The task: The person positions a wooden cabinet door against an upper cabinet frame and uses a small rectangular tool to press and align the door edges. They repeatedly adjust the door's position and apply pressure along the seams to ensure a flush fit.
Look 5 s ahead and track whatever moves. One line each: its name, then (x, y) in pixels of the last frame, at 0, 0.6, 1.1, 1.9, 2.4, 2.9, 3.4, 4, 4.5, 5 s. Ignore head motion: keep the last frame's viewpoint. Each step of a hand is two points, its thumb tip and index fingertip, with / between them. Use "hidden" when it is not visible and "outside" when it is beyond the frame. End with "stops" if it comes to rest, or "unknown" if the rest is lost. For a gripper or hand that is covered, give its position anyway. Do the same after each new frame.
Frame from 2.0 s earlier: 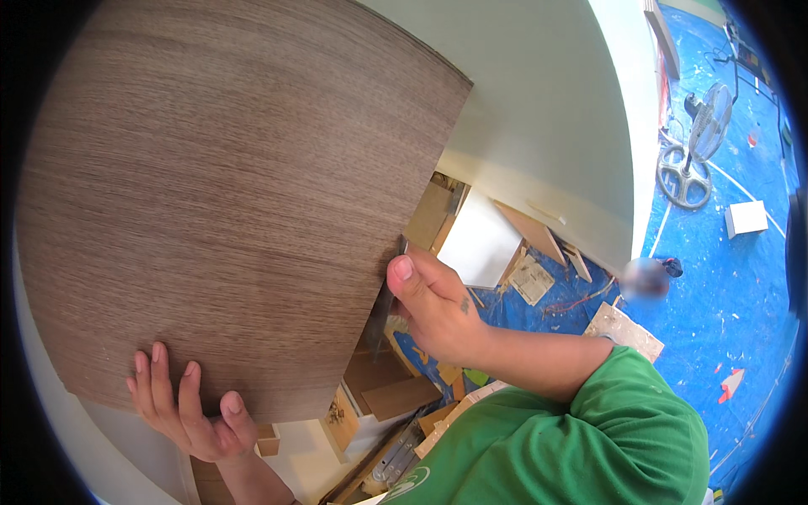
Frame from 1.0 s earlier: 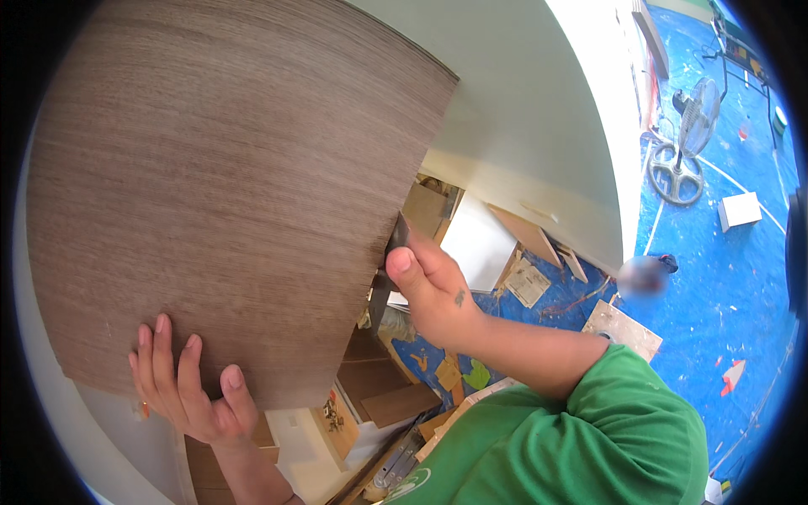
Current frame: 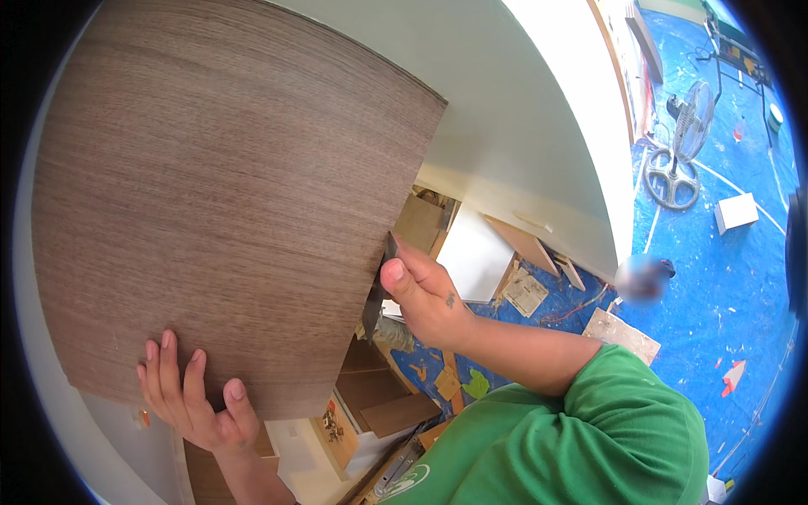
flat dark metal blade: (379, 285) (374, 289) (375, 283) (386, 258) (386, 257) (387, 247) (388, 246) (391, 230) (392, 247) (391, 274)
left hand: (225, 381)/(193, 349) (226, 381)/(193, 350) (239, 379)/(201, 346) (371, 336)/(363, 285) (371, 331)/(366, 284) (367, 319)/(362, 267) (371, 313)/(364, 269) (369, 308)/(367, 257) (361, 329)/(363, 270) (397, 325)/(369, 265)
right hand: (395, 264)/(360, 227) (388, 243)/(355, 243) (384, 238)/(354, 233) (382, 261)/(358, 245) (383, 262)/(359, 241) (383, 251)/(361, 252) (387, 253)/(362, 259) (387, 237)/(360, 248) (387, 254)/(356, 266) (392, 262)/(367, 275)

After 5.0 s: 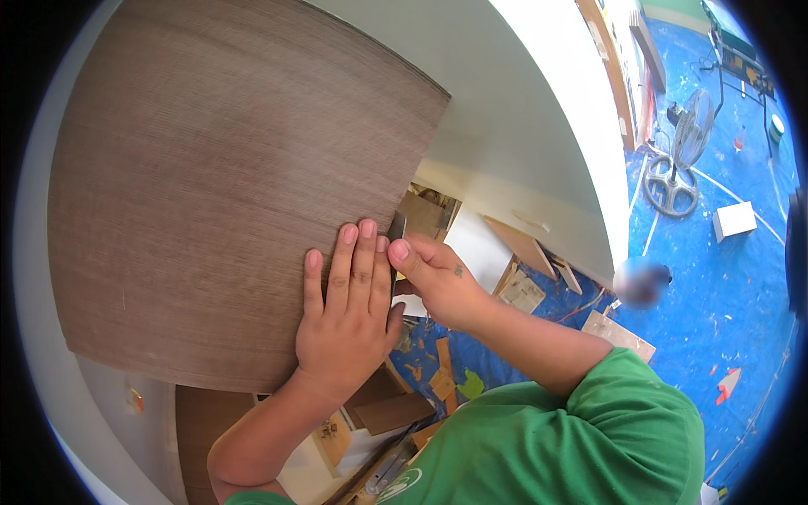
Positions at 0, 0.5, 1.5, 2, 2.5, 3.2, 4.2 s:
flat dark metal blade: (394, 252) (399, 256) (397, 207) (397, 205) (399, 197) (401, 209) (400, 213)
left hand: (398, 302)/(374, 241) (412, 314)/(377, 238) (379, 286)/(374, 234) (374, 290)/(374, 228) (373, 282)/(374, 221) (382, 286)/(379, 229) (381, 289)/(380, 233)
right hand: (395, 239)/(371, 253) (404, 229)/(369, 233) (393, 212)/(372, 236) (396, 208)/(364, 229) (396, 198)/(362, 220) (399, 214)/(371, 237) (394, 216)/(376, 249)

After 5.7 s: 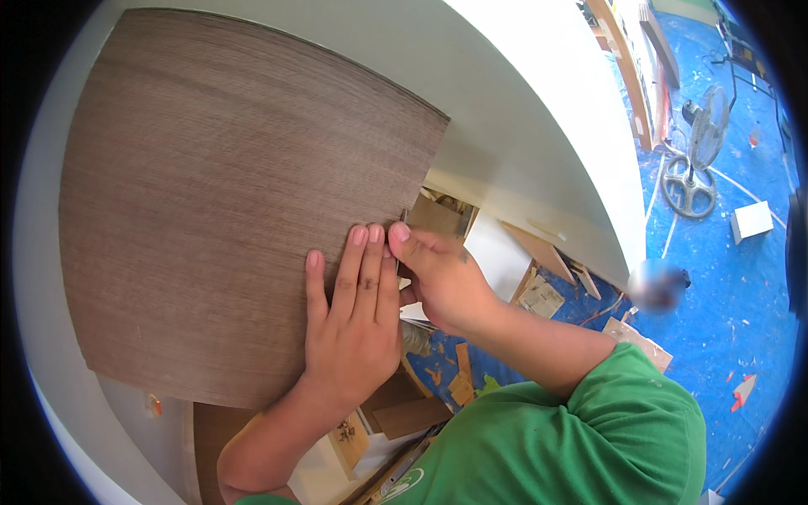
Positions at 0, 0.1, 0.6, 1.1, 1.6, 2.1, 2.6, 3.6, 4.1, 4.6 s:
flat dark metal blade: (400, 252) (404, 218) (413, 300) (493, 305) (425, 274) (417, 274) (420, 275) (395, 274) (390, 266) (392, 297)
left hand: (381, 306)/(380, 245) (381, 303)/(382, 241) (436, 346)/(410, 274) (488, 370)/(463, 350) (449, 331)/(426, 289) (437, 335)/(418, 291) (435, 329)/(414, 284) (398, 314)/(384, 270) (392, 308)/(379, 269) (405, 323)/(380, 263)
right hand: (398, 221)/(368, 251) (397, 220)/(369, 248) (416, 255)/(395, 272) (493, 264)/(489, 271) (421, 243)/(407, 272) (416, 255)/(401, 287) (424, 243)/(414, 284) (397, 246)/(375, 237) (390, 236)/(370, 223) (387, 266)/(377, 240)

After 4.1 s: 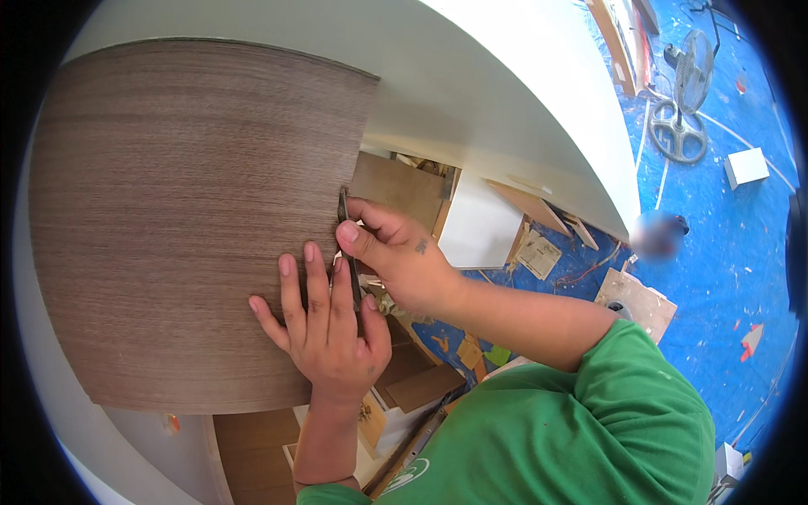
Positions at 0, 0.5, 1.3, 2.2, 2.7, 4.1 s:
flat dark metal blade: (350, 255) (358, 287) hidden (364, 276) (355, 218) (357, 208)
left hand: (358, 299)/(337, 260) (377, 311)/(334, 255) (396, 303)/(351, 242) (377, 301)/(338, 243) (371, 287)/(345, 254) (372, 274)/(348, 228)
right hand: (341, 224)/(326, 211) (345, 256)/(337, 227) (344, 209)/(330, 244) (344, 235)/(328, 228) (361, 224)/(355, 247) (359, 221)/(343, 244)

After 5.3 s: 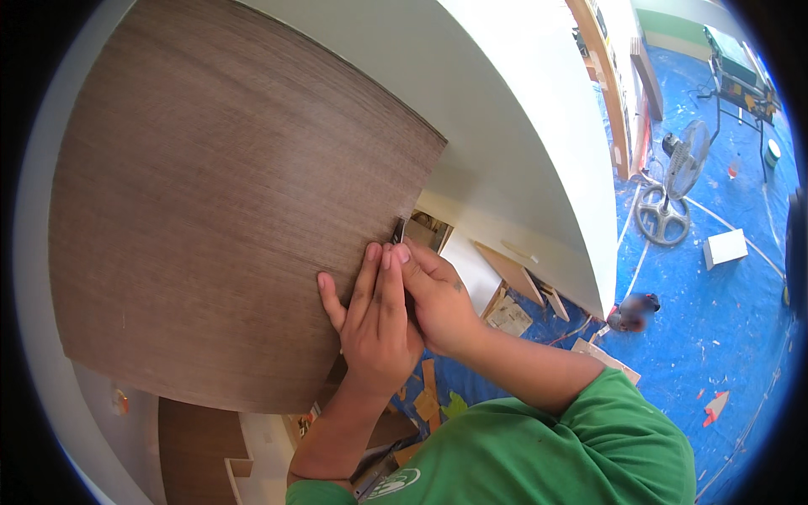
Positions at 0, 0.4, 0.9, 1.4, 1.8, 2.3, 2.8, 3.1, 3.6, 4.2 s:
flat dark metal blade: (398, 236) (399, 235) (401, 229) (403, 220) (401, 228) (406, 219) stops
left hand: (399, 298)/(386, 251) (401, 291)/(390, 252) (409, 290)/(392, 244) (406, 285)/(394, 238) (403, 295)/(393, 245) (408, 286)/(399, 235) (412, 268)/(405, 225) (406, 299)/(398, 234) (400, 286)/(399, 222) (409, 282)/(394, 224)
right hand: (400, 246)/(382, 262) (402, 248)/(383, 266) (404, 237)/(383, 261) (405, 225)/(386, 253) (406, 233)/(383, 259) (413, 224)/(390, 250) (413, 210)/(393, 240) (411, 222)/(383, 245) stops

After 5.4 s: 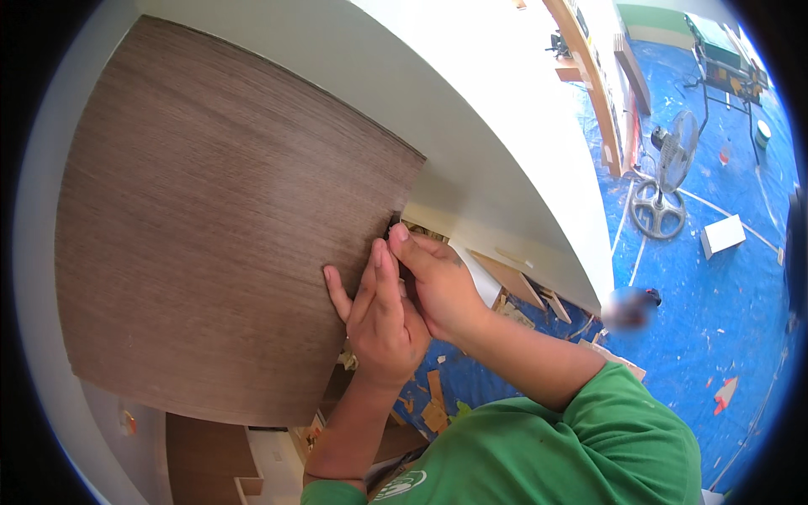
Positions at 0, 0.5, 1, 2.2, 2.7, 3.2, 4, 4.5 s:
flat dark metal blade: (393, 227) (398, 212) (396, 216) (399, 213) (405, 200) stops
left hand: (396, 288)/(376, 243) (402, 279)/(398, 233) (403, 282)/(402, 235) (404, 279)/(398, 230) (411, 273)/(409, 226) (406, 267)/(403, 221) (415, 264)/(408, 222) (410, 270)/(403, 225)
right hand: (403, 226)/(382, 255) (402, 215)/(388, 248) (407, 217)/(391, 248) (410, 209)/(393, 243) (411, 202)/(400, 240) (415, 198)/(400, 230) stops

